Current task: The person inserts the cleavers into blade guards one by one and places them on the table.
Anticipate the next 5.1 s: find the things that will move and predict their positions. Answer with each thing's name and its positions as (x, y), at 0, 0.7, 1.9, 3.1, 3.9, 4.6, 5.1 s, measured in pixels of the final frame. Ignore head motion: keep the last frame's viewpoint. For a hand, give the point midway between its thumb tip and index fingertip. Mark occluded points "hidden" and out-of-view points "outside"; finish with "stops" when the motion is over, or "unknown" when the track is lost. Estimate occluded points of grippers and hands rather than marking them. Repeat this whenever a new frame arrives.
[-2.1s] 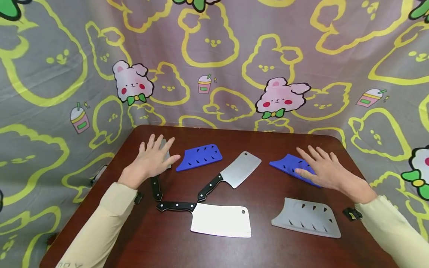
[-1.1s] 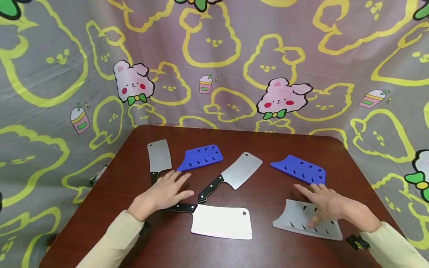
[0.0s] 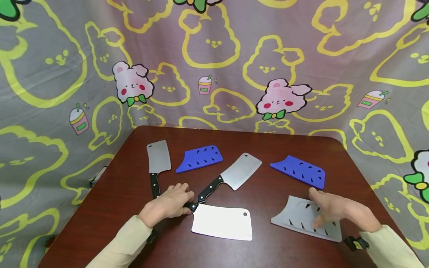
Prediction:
black-handled steel cleaver: (212, 221) (218, 200) (222, 169) (225, 162) (230, 171) (236, 186) (238, 181)
translucent white blade guard: (308, 218) (300, 193) (297, 172) (291, 166) (298, 170) (304, 174) (308, 172)
left hand: (190, 210) (193, 196) (198, 174) (202, 168) (212, 177) (216, 184) (206, 178)
right hand: (311, 212) (305, 191) (313, 151) (312, 147) (318, 148) (319, 150) (326, 148)

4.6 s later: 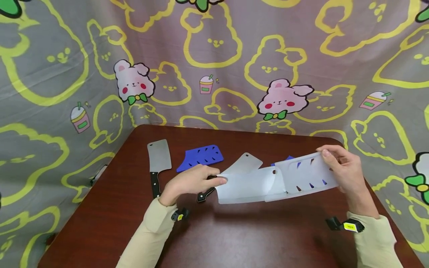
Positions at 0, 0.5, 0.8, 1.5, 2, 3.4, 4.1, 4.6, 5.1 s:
black-handled steel cleaver: (237, 187) (239, 181) (236, 180) (255, 181) (258, 181) (253, 214) stops
translucent white blade guard: (305, 175) (310, 173) (306, 173) (278, 180) (276, 181) (268, 214) stops
blue slotted blade guard: (288, 159) (288, 159) (288, 159) (288, 159) (288, 159) (288, 159) (288, 159) (288, 159) (298, 172)
left hand: (217, 184) (207, 178) (204, 176) (225, 182) (229, 182) (223, 203) (216, 176) (216, 178) (214, 186)
right hand: (320, 151) (328, 149) (323, 150) (300, 156) (296, 157) (283, 189) (297, 170) (301, 169) (302, 171)

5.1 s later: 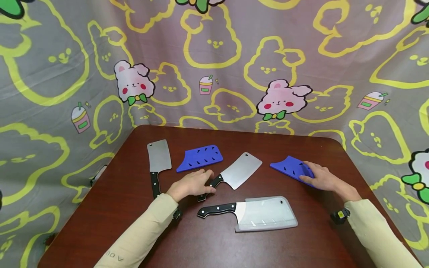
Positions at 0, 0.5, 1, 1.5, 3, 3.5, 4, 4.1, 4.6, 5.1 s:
black-handled steel cleaver: (235, 174) (235, 176) (233, 173) (231, 176) (235, 152) (237, 152) (235, 150) (234, 150) (234, 150) (236, 164)
blue slotted blade guard: (297, 170) (299, 174) (298, 171) (299, 165) (304, 159) (303, 158) (303, 158) (303, 158) (301, 158) (306, 160)
left hand: (214, 185) (209, 187) (208, 187) (206, 183) (199, 163) (200, 162) (199, 162) (199, 162) (200, 162) (204, 171)
right hand: (301, 170) (306, 173) (309, 171) (311, 152) (325, 140) (323, 140) (324, 139) (325, 139) (324, 139) (328, 139)

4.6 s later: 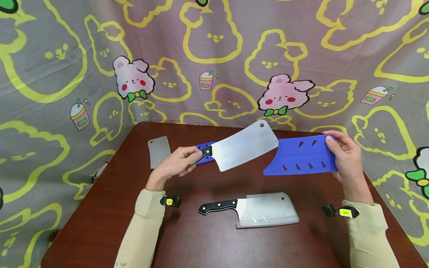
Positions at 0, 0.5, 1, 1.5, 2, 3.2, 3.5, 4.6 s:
black-handled steel cleaver: (234, 149) (235, 164) (245, 173) (250, 165) (244, 162) (253, 175) (251, 177) (246, 177)
blue slotted blade guard: (304, 155) (308, 157) (302, 163) (292, 160) (269, 164) (279, 173) (276, 176) (281, 175)
left hand: (200, 159) (205, 168) (206, 176) (205, 173) (220, 171) (230, 171) (225, 174) (196, 172)
right hand: (326, 136) (331, 136) (322, 138) (308, 139) (290, 142) (292, 156) (291, 159) (254, 166)

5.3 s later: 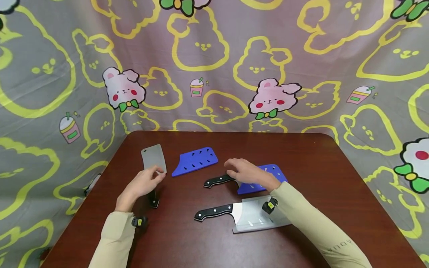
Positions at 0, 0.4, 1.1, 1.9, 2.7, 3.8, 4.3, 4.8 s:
black-handled steel cleaver: (154, 162) (154, 162) (156, 169) (157, 171) (160, 172) (177, 159) (193, 155) (198, 156)
blue slotted blade guard: (196, 160) (196, 160) (196, 161) (203, 170) (204, 171) (224, 157) (246, 154) (260, 150)
left hand: (163, 175) (152, 185) (147, 196) (146, 198) (141, 197) (157, 171) (168, 167) (168, 168)
right hand: (226, 170) (220, 172) (209, 168) (213, 171) (216, 169) (235, 153) (261, 134) (281, 130)

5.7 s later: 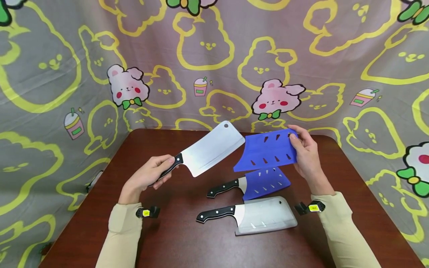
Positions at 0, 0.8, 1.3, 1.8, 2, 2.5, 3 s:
black-handled steel cleaver: (204, 153) (210, 179) (215, 183) (223, 180) (224, 181) (223, 179) (212, 179)
blue slotted blade guard: (268, 150) (273, 159) (267, 167) (264, 168) (255, 173) (249, 174) (237, 177)
left hand: (175, 166) (182, 178) (189, 183) (198, 182) (206, 184) (210, 185) (200, 186)
right hand: (291, 131) (294, 134) (286, 140) (285, 143) (275, 148) (268, 149) (252, 161)

